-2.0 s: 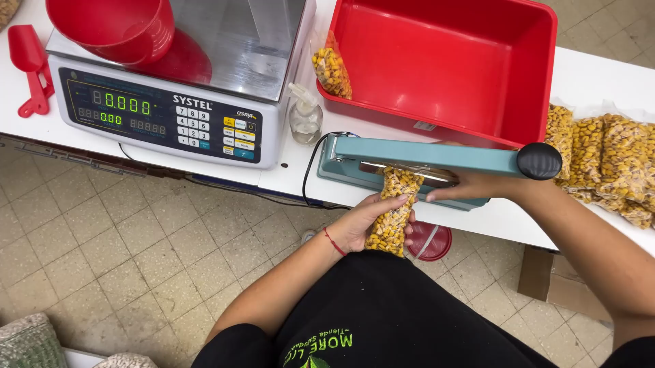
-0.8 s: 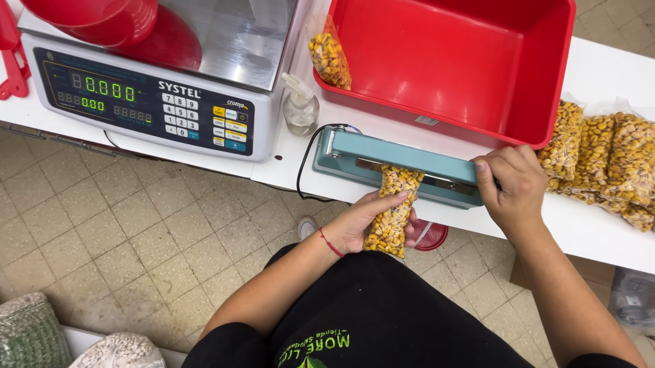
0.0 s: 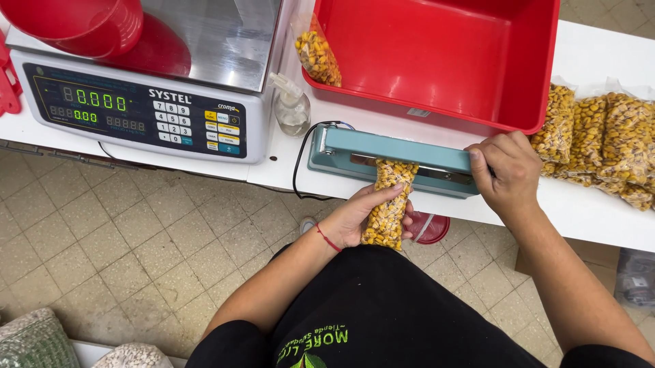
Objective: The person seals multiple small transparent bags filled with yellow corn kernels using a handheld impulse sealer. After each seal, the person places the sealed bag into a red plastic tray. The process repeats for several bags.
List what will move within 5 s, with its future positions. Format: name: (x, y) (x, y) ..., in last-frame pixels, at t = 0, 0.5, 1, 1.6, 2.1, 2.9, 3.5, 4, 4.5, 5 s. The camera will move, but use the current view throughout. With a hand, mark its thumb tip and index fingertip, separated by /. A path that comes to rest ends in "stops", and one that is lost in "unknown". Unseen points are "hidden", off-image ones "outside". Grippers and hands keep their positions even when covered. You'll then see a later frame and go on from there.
teal impulse sealer: (405, 157) (404, 157) (403, 155) (406, 155) (417, 152) stops
right hand: (475, 146)/(471, 155) (475, 147)/(471, 154) (475, 146)/(470, 154) (487, 159)/(489, 133) (443, 157)/(434, 137) (375, 152)/(367, 134) (424, 163)/(410, 146) (376, 151)/(363, 134) (421, 163)/(409, 148) (424, 148)/(418, 144)

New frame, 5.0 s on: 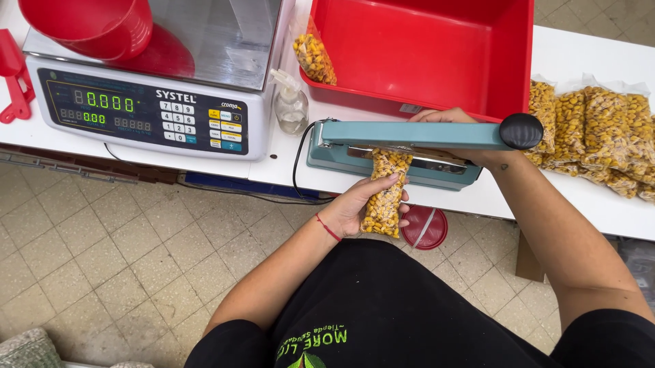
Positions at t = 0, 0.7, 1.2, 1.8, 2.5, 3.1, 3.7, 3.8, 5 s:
small clear bag of corn: (385, 193) (386, 195) (376, 196) (471, 205) (576, 109) (575, 115) stops
small clear bag of corn: (314, 57) (314, 57) (314, 57) (314, 57) (314, 57) (342, 46) (653, 156) (647, 158) (567, 191)
left hand: (401, 175)/(403, 184) (401, 189)/(413, 185) (384, 192)/(405, 188) (499, 223)/(498, 195) (338, 18)/outside (338, 15)/(340, 16) outside outside (593, 200)/(600, 175)
right hand: (419, 140)/(413, 137) (436, 141)/(430, 134) (479, 190)/(476, 187) (454, 242)/(485, 200) (568, 105)/(596, 99) (590, 124)/(605, 108) (583, 151)/(628, 153) (589, 163)/(613, 156) (595, 195)/(600, 183)

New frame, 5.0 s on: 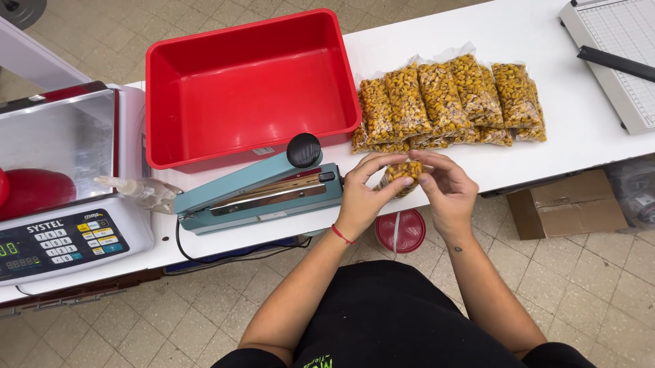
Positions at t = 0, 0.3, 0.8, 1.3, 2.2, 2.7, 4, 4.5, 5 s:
small clear bag of corn: (402, 175) (402, 178) (407, 183) (402, 182) (396, 185) (342, 235) (266, 234) stops
left hand: (412, 179)/(406, 155) (422, 182)/(417, 156) (413, 180)/(412, 173) (395, 173)/(388, 171) (407, 176)/(405, 165) (328, 227)/(327, 225) (267, 227)/(277, 223) (272, 233)/(279, 226) (271, 232)/(280, 224)
right hand: (416, 172)/(421, 158) (425, 171)/(425, 168) (431, 170)/(433, 170) (430, 164)/(429, 161) (412, 169)/(414, 165) (341, 219)/(341, 216) (270, 206)/(259, 190) (257, 245)/(227, 205) (261, 238)/(227, 198)

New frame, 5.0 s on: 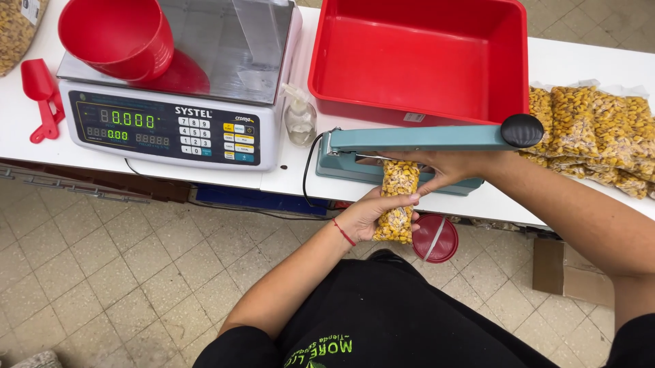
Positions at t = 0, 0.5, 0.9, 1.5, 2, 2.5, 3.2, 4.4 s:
teal impulse sealer: (416, 143) (416, 143) (410, 146) (405, 154) (405, 155) (403, 153) (403, 153) (412, 142)
right hand: (410, 200)/(376, 151) (515, 104)/(489, 110) (482, 124)/(492, 135) (474, 136)/(483, 153) (476, 137)/(485, 155) (476, 136)/(484, 153) (476, 135)/(485, 154) (569, 103)/(518, 107)

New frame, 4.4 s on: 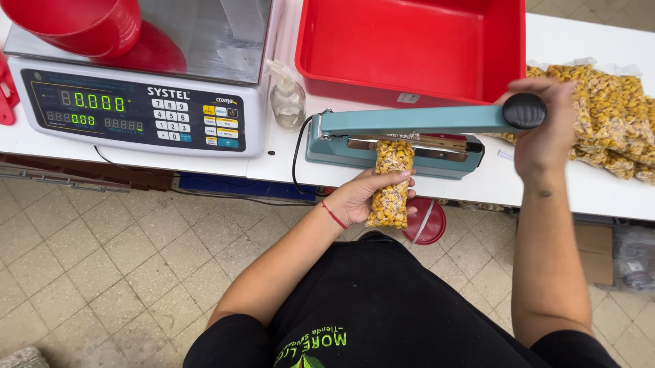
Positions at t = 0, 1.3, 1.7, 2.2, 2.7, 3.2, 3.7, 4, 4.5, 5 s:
small clear bag of corn: (390, 184) (387, 186) (389, 184) (388, 185) (387, 185) (387, 185) (385, 187) (398, 190) (477, 188) (508, 167)
left hand: (407, 175)/(414, 171) (409, 175)/(411, 173) (410, 174)/(411, 174) (409, 175)/(409, 174) (409, 174)/(409, 173) (408, 175)/(407, 175) (404, 178)/(411, 178) (419, 198)/(415, 182) (496, 215)/(505, 180) (518, 184)/(525, 159)
right hand: (573, 83)/(519, 88) (391, 166)/(365, 138) (442, 170)/(418, 142) (387, 150)/(392, 139) (386, 138)/(383, 132) (404, 136)/(400, 131) (415, 132)/(411, 129) (453, 135)/(451, 129) (442, 209)/(460, 188) (543, 171)/(545, 161)

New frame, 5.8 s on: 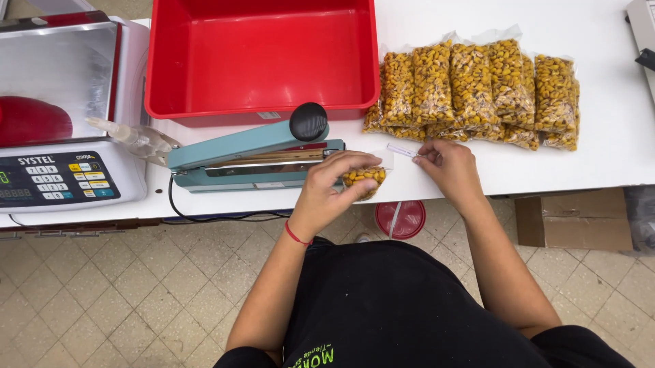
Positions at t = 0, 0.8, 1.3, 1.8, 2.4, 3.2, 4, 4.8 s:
small clear bag of corn: (363, 180) (369, 181) (368, 180) (364, 185) (367, 181) (364, 192) (356, 195) (360, 191)
small white paper label: (402, 151) (415, 153) (421, 148) (375, 182) (384, 176) (396, 167) (365, 172) (368, 170)
left hand: (377, 183)/(377, 162) (362, 167)/(366, 165) (363, 163)/(367, 160) (365, 159)/(366, 161) (371, 164)/(364, 171) (338, 168)/(353, 176) (349, 171)/(350, 177) (357, 174)/(358, 179)
right hand: (420, 161)/(421, 155) (433, 164)/(430, 161) (437, 160)/(433, 156) (388, 183)/(381, 180) (377, 188)/(372, 183) (424, 168)/(425, 164) (379, 172)/(378, 167) (378, 166)/(375, 165)

